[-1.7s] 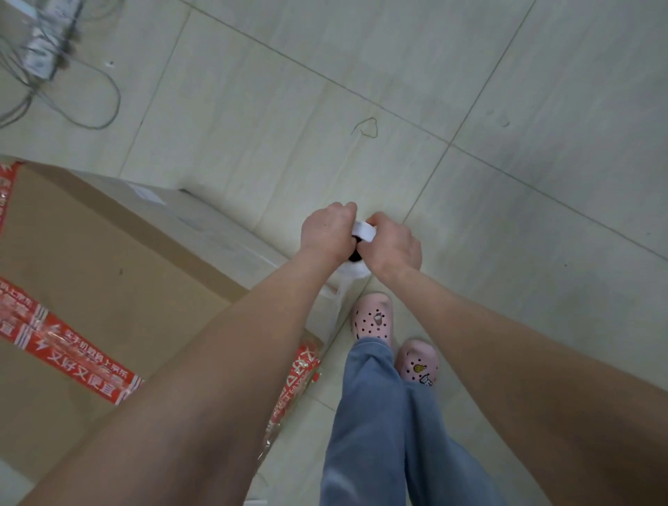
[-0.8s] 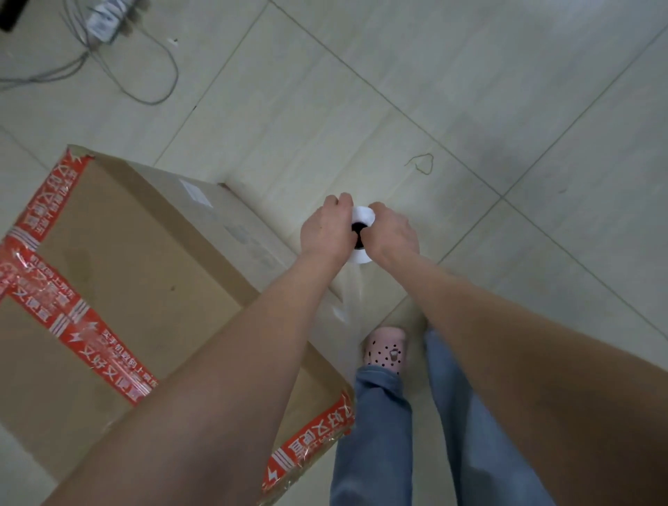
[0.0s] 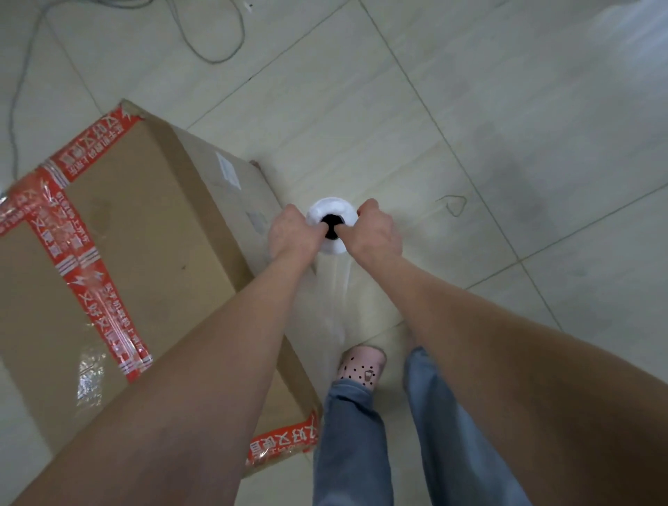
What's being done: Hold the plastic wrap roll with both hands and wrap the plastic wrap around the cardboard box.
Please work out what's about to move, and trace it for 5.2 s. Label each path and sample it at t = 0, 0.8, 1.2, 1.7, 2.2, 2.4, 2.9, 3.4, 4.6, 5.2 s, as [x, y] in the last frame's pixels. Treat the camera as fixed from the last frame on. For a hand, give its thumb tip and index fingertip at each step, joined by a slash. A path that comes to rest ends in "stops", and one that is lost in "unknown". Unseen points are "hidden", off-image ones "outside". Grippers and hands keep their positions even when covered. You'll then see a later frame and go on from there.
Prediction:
roll of clear plastic wrap: [332, 225] [336, 220] [299, 179] [290, 171] [282, 153] [265, 132] [258, 104] [257, 103] [190, 78] [137, 54]
left hand: [322, 223]/[302, 224] [327, 205]/[330, 192] [286, 177]/[274, 180] [276, 154]/[280, 140] [267, 142]/[265, 135] [251, 127]/[243, 132] [242, 98]/[237, 90] [240, 81]/[248, 72] [168, 61]/[173, 50] [132, 59]/[131, 81]
right hand: [341, 224]/[360, 216] [340, 216]/[350, 209] [307, 174]/[311, 147] [291, 161]/[299, 150] [286, 137]/[283, 124] [272, 120]/[277, 103] [264, 90]/[265, 93] [256, 90]/[261, 90] [187, 61]/[195, 68] [140, 33]/[145, 27]

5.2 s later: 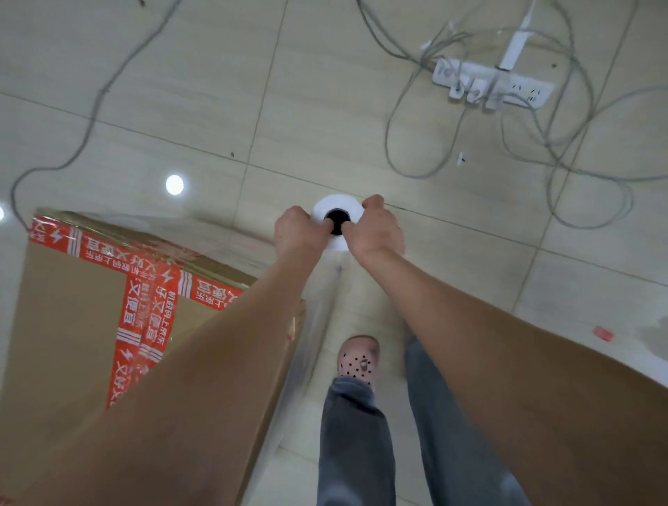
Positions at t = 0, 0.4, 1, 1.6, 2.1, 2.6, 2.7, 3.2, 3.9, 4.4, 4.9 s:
roll of clear plastic wrap: [337, 221] [344, 224] [348, 227] [267, 169] [262, 161] [237, 149] [224, 148] [203, 138] [193, 133] [122, 152] [127, 159]
left hand: [329, 220]/[312, 227] [330, 214]/[322, 199] [340, 197]/[345, 181] [260, 169]/[248, 184] [246, 155]/[244, 144] [222, 149]/[216, 151] [214, 152]/[206, 157] [195, 145]/[187, 154] [172, 125]/[171, 119] [117, 156]/[111, 172] [109, 145]/[107, 136]
right hand: [356, 223]/[365, 206] [359, 219]/[359, 213] [356, 214]/[358, 212] [272, 166]/[287, 152] [263, 148]/[268, 147] [239, 131]/[244, 125] [225, 131]/[233, 118] [206, 125]/[209, 120] [183, 121]/[190, 119] [116, 136]/[139, 121] [120, 154]/[133, 149]

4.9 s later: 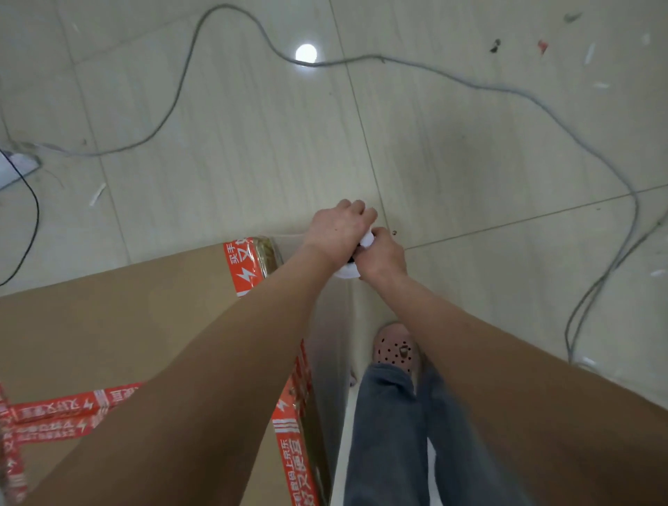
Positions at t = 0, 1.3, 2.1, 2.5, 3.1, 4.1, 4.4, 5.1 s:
roll of clear plastic wrap: [353, 252] [301, 200] [259, 170] [232, 166] [199, 160] [171, 164] [147, 181] [149, 178]
left hand: [356, 235]/[362, 217] [288, 192]/[282, 178] [247, 173]/[240, 178] [223, 169]/[214, 178] [188, 162]/[181, 167] [161, 164]/[150, 175] [145, 187]/[144, 201] [142, 188]/[139, 201]
right hand: [354, 246]/[363, 241] [308, 197]/[311, 192] [261, 158]/[261, 142] [231, 160]/[240, 150] [195, 144]/[204, 132] [162, 149]/[166, 134] [137, 162]/[139, 156] [140, 163]/[145, 160]

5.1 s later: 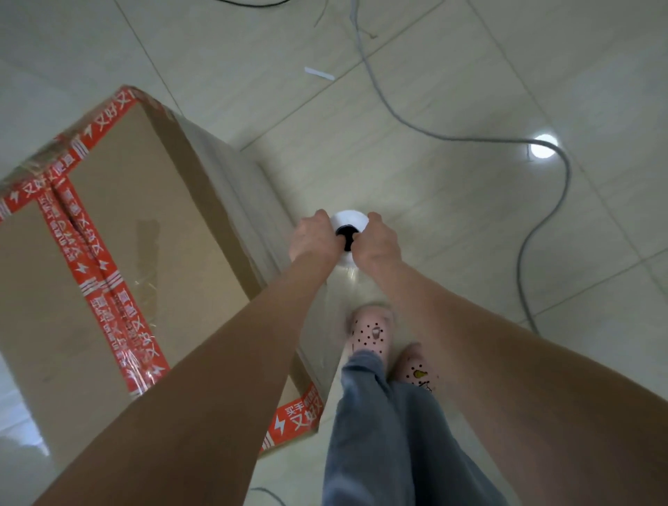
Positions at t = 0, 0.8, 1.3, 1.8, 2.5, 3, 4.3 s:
roll of clear plastic wrap: [348, 237] [318, 212] [305, 166] [318, 161] [262, 118] [260, 109] [227, 75]
left hand: [335, 231]/[321, 225] [305, 200]/[304, 191] [297, 168]/[287, 178] [310, 147]/[316, 128] [252, 117]/[244, 127] [242, 100]/[245, 92] [205, 56]/[212, 43]
right hand: [359, 236]/[366, 223] [326, 206]/[332, 190] [313, 158]/[316, 152] [318, 149]/[326, 148] [262, 109]/[283, 114] [255, 100]/[268, 106] [225, 67]/[234, 69]

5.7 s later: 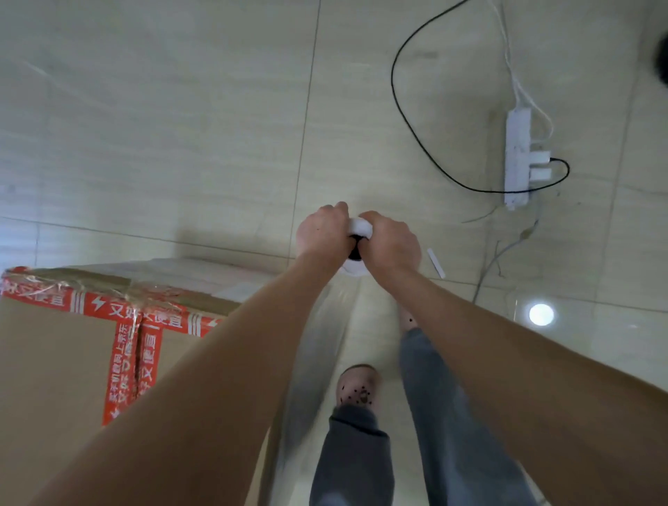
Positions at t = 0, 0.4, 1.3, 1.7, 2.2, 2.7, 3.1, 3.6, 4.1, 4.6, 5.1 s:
roll of clear plastic wrap: [355, 246] [301, 209] [289, 207] [248, 191] [231, 193] [211, 183] [178, 174] [208, 153] [150, 169] [132, 182] [118, 181]
left hand: [342, 228]/[338, 220] [287, 208]/[272, 209] [270, 197]/[269, 188] [241, 193]/[229, 200] [219, 192]/[207, 184] [203, 183]/[196, 186] [172, 181]/[167, 194] [182, 151]/[176, 143] [143, 176]/[139, 188] [116, 183]/[106, 179] [103, 181]/[98, 181]
right hand: [373, 236]/[361, 230] [311, 201]/[315, 184] [293, 198]/[288, 195] [255, 175]/[247, 157] [231, 180]/[238, 168] [211, 163]/[205, 164] [177, 158]/[182, 144] [201, 148]/[206, 137] [137, 142]/[124, 149] [131, 178]/[139, 174] [107, 165]/[106, 163]

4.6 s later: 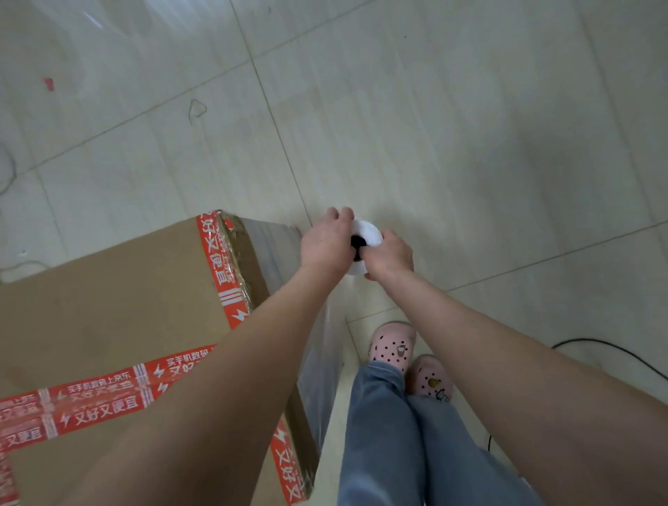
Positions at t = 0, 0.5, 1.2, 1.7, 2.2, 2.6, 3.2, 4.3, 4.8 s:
roll of clear plastic wrap: [357, 247] [351, 237] [306, 200] [309, 199] [261, 178] [232, 175] [236, 174] [190, 135] [188, 132]
left hand: [349, 239]/[346, 219] [343, 222]/[340, 210] [293, 190]/[285, 176] [293, 188]/[300, 175] [247, 174]/[245, 178] [224, 176]/[216, 192] [222, 168]/[229, 166] [180, 139]/[171, 142] [169, 133]/[165, 124]
right hand: [361, 250]/[366, 241] [362, 223]/[362, 213] [314, 194]/[321, 195] [302, 194]/[316, 185] [272, 163]/[265, 159] [230, 167]/[249, 163] [235, 164]/[240, 164] [191, 116]/[196, 118] [183, 121]/[185, 116]

